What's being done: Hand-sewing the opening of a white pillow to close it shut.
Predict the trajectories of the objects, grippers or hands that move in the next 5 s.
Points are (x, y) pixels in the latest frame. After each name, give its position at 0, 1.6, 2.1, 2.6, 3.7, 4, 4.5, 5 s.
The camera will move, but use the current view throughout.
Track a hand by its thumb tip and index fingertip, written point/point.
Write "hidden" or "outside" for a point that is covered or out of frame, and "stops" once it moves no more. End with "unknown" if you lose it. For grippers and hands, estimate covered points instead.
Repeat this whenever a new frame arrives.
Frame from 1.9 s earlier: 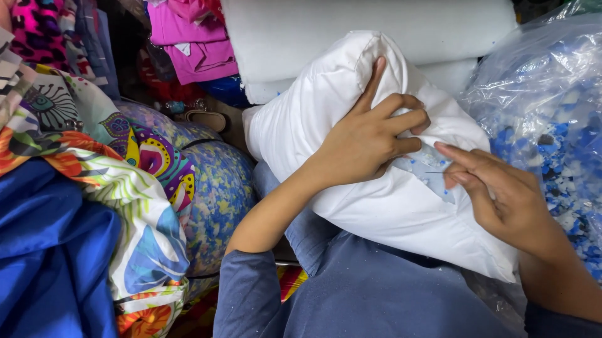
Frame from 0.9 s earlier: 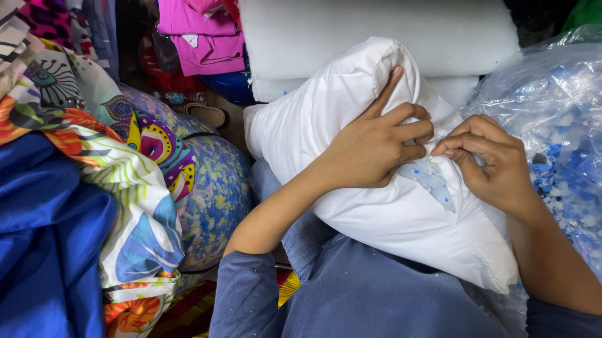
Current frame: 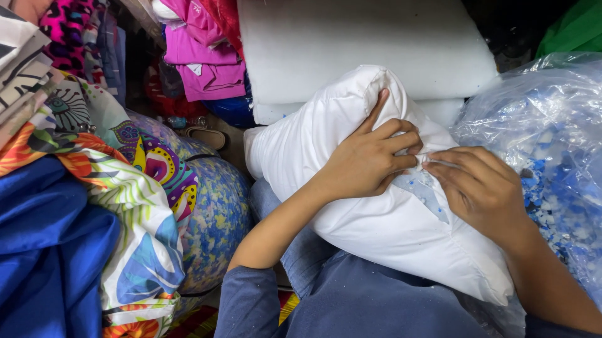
white stuffed pillow: (376, 186) (378, 178) (379, 179) (384, 176) (394, 171) (395, 170) (391, 174) (387, 174)
sewing needle with white thread: (421, 162) hidden hidden hidden hidden (439, 163) (427, 152) (421, 157)
left hand: (410, 161)/(409, 164) (421, 157)/(406, 168) (418, 156)/(406, 167) (421, 167)/(423, 154) (435, 145)/(429, 147) (436, 137)/(418, 144) (425, 149)/(420, 146) (425, 146)/(418, 145)

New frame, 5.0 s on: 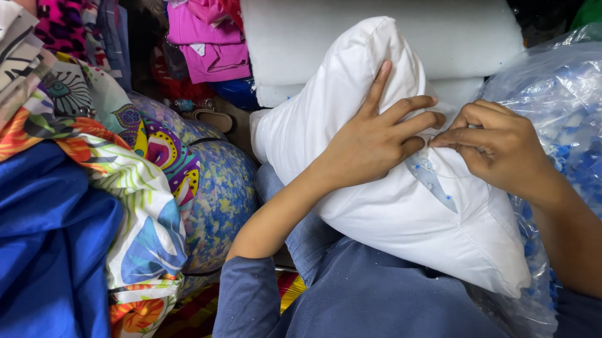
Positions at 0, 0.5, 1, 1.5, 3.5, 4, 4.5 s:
left hand: (431, 133)/(424, 132) (429, 130)/(424, 133) (421, 139)/(431, 125) (428, 141)/(423, 132) (449, 137)/(465, 144) (455, 124)/(434, 150) (463, 115)/(480, 132)
right hand: (447, 135)/(432, 141) (444, 137)/(439, 138) (446, 139)/(435, 143) (438, 146)/(430, 152) unknown

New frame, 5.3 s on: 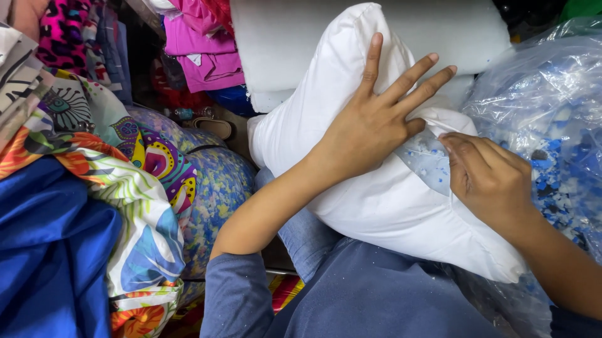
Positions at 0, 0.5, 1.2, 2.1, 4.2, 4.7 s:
sewing needle with white thread: (436, 138) (431, 135) (423, 133) (421, 138) hidden hidden
left hand: (432, 123)/(413, 123) (425, 126)/(445, 105) (421, 128)/(436, 121) (436, 125)/(453, 90) (440, 121)/(427, 132) (438, 114)/(414, 132)
right hand: (457, 140)/(445, 141) (451, 129)/(444, 133) (450, 119)/(430, 130) (426, 134)/(425, 131) outside/(595, 188) unknown

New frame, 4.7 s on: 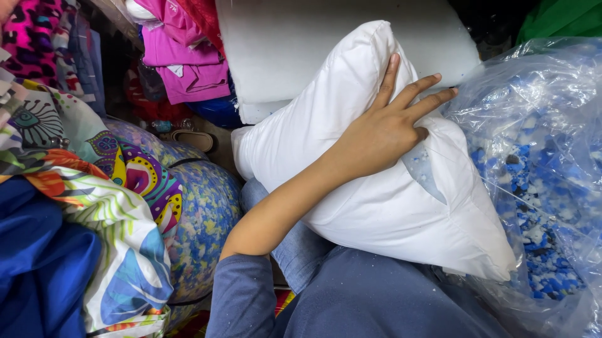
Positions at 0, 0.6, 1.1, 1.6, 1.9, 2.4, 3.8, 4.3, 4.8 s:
sewing needle with white thread: hidden hidden (437, 143) (416, 130) (421, 127) (426, 127) (405, 123) (405, 129) (406, 135)
left hand: (430, 127)/(408, 144) (434, 118)/(430, 136) (418, 140)/(409, 147) (411, 114)/(391, 124) (412, 113)/(398, 124) (412, 119)/(393, 133) (394, 120)/(385, 130) (401, 121)/(395, 126) (397, 131)/(383, 149)

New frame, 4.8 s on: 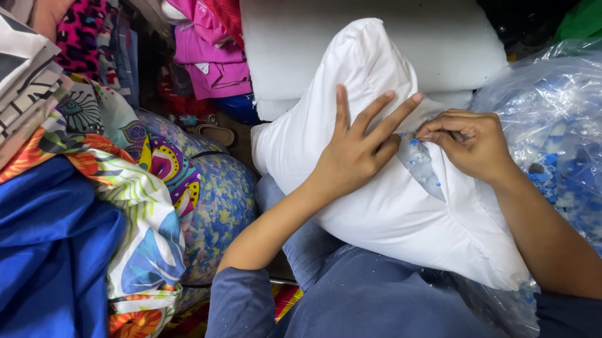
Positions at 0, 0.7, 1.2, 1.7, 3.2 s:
white stuffed pillow: (384, 163) (383, 163) (384, 162) (383, 163) (372, 176)
sewing needle with white thread: (414, 137) (409, 139) (422, 134) (430, 135) hidden
left hand: (401, 132)/(386, 149) (408, 139)/(392, 143) (409, 139)/(391, 143) (407, 138)/(387, 150) (395, 165)/(406, 146)
right hand: (422, 132)/(419, 131) (417, 135)/(413, 135) (444, 127)/(429, 133) (462, 134)/(437, 135) (415, 153)/(406, 161)

